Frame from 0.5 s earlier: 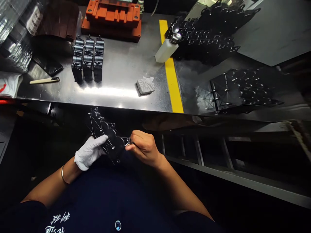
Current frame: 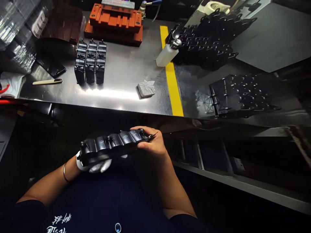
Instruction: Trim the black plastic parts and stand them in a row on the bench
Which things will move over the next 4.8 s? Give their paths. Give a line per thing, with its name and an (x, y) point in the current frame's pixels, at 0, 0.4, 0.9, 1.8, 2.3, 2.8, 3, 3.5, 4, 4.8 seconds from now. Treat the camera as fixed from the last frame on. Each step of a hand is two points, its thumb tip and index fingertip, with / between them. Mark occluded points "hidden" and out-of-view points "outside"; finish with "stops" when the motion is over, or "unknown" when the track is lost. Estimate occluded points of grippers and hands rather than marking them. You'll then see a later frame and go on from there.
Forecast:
black plastic housing: (113, 145) (102, 128) (100, 130) (104, 133) (105, 137) (111, 143) (105, 133) (103, 131) (105, 134) (102, 132)
slim trimming knife: (151, 137) (142, 137) (144, 146) (129, 143) (144, 130) (143, 136) (137, 135) (125, 134) (126, 138) (126, 135)
left hand: (107, 141)/(115, 143) (108, 133)/(106, 120) (106, 136)/(108, 125) (107, 139)/(114, 130) (104, 136)/(110, 130) (108, 139)/(114, 139) (102, 133)/(105, 130) (104, 134)/(108, 129) (101, 135)/(103, 133) (103, 136)/(105, 134)
right hand: (137, 144)/(132, 128) (128, 134)/(123, 134) (131, 138)/(135, 142) (120, 151)/(127, 145) (126, 134)/(127, 136) (131, 147)/(139, 153) (136, 140)/(130, 146) (122, 133)/(118, 140) (128, 139)/(122, 140) (124, 136)/(117, 136)

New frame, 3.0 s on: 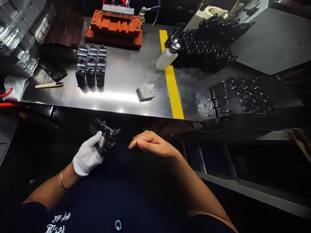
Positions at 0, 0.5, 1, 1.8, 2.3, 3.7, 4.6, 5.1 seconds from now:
black plastic housing: (105, 136) (103, 134) (105, 137) (102, 135) (101, 136) hidden (92, 133) (92, 134)
slim trimming knife: (137, 138) (125, 137) (125, 141) (125, 138) (124, 140) (123, 140) (136, 147) (136, 147)
right hand: (135, 143)/(129, 149) (122, 136)/(117, 143) (128, 142)/(122, 143) (123, 139)/(117, 139) (126, 140)/(119, 139) (122, 138)/(119, 141) (123, 140)/(122, 145) (123, 139)/(122, 145)

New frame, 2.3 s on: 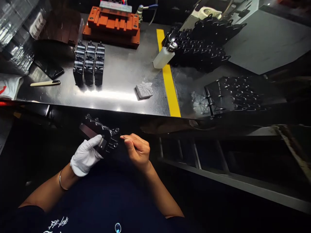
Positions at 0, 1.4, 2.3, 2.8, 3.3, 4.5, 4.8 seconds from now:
black plastic housing: (100, 135) hidden (92, 133) (92, 133) (91, 131) (107, 136) (109, 140)
slim trimming knife: (123, 138) (123, 139) (135, 146) (136, 145) (137, 145) (148, 138) (146, 141)
right hand: (126, 139)/(119, 138) (122, 137)/(119, 140) (123, 139)/(122, 144) (123, 138)/(122, 143) (122, 139)/(122, 145) (120, 157)/(135, 152) (123, 159)/(119, 150)

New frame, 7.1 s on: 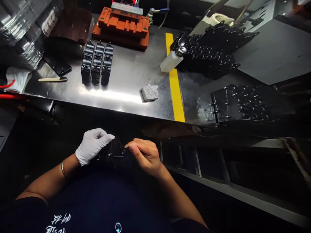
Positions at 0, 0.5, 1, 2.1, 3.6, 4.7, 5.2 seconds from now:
black plastic housing: (112, 153) (112, 153) (113, 155) (109, 145) (113, 124) (117, 63) (117, 63)
slim trimming knife: (127, 148) (126, 149) (128, 154) (142, 141) (125, 140) hidden (180, 112)
left hand: (115, 136)/(105, 143) (116, 138)/(107, 145) (118, 141)/(110, 146) (111, 125)/(108, 136) (106, 105)/(110, 111) (117, 96)/(115, 97) (126, 110)/(133, 115)
right hand: (130, 147)/(126, 154) (126, 148)/(128, 158) (121, 167)/(130, 161) (130, 135)/(128, 140) (116, 141)/(122, 127) unknown

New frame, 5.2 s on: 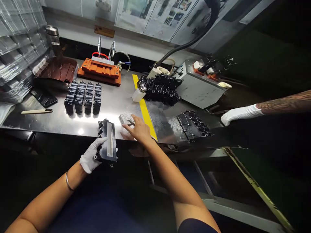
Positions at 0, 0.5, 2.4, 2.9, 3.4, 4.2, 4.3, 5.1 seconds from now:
black plastic housing: (107, 142) (100, 151) (100, 144) (98, 142) (99, 149) stops
slim trimming knife: (150, 136) (167, 102) (120, 164) (134, 134) (120, 128) (126, 136) (126, 136) (128, 143)
folded grey-white cloth: (126, 120) (145, 91) (89, 167) (109, 120) (120, 118) stops
left hand: (107, 138)/(113, 141) (94, 139)/(108, 146) (93, 136)/(106, 145) (90, 135)/(105, 142) (97, 147)/(93, 137) stops
right hand: (124, 127)/(128, 118) (147, 92)/(150, 88) (98, 166)/(90, 156) (110, 133)/(109, 124) (119, 127)/(117, 129) (111, 130)/(113, 135) (112, 130)/(114, 135) (111, 142)/(115, 146)

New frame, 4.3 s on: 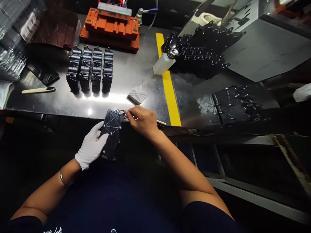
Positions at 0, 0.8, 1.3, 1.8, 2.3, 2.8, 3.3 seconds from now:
black plastic housing: (111, 134) (111, 134) (112, 133) (111, 133) (112, 144) (105, 136) (94, 147)
slim trimming knife: (144, 118) (146, 127) (146, 131) (144, 134) (141, 129) (135, 142) (118, 149)
left hand: (109, 134)/(105, 122) (109, 134)/(105, 122) (109, 134)/(105, 122) (108, 134)/(105, 121) (110, 146)/(113, 131) (101, 149)/(102, 142) (90, 144)/(91, 132)
right hand: (126, 112)/(128, 117) (125, 126)/(129, 129) (126, 126)/(128, 131) (127, 128)/(129, 132) (128, 131)/(130, 129) (121, 141)/(124, 133) (120, 150)/(115, 149)

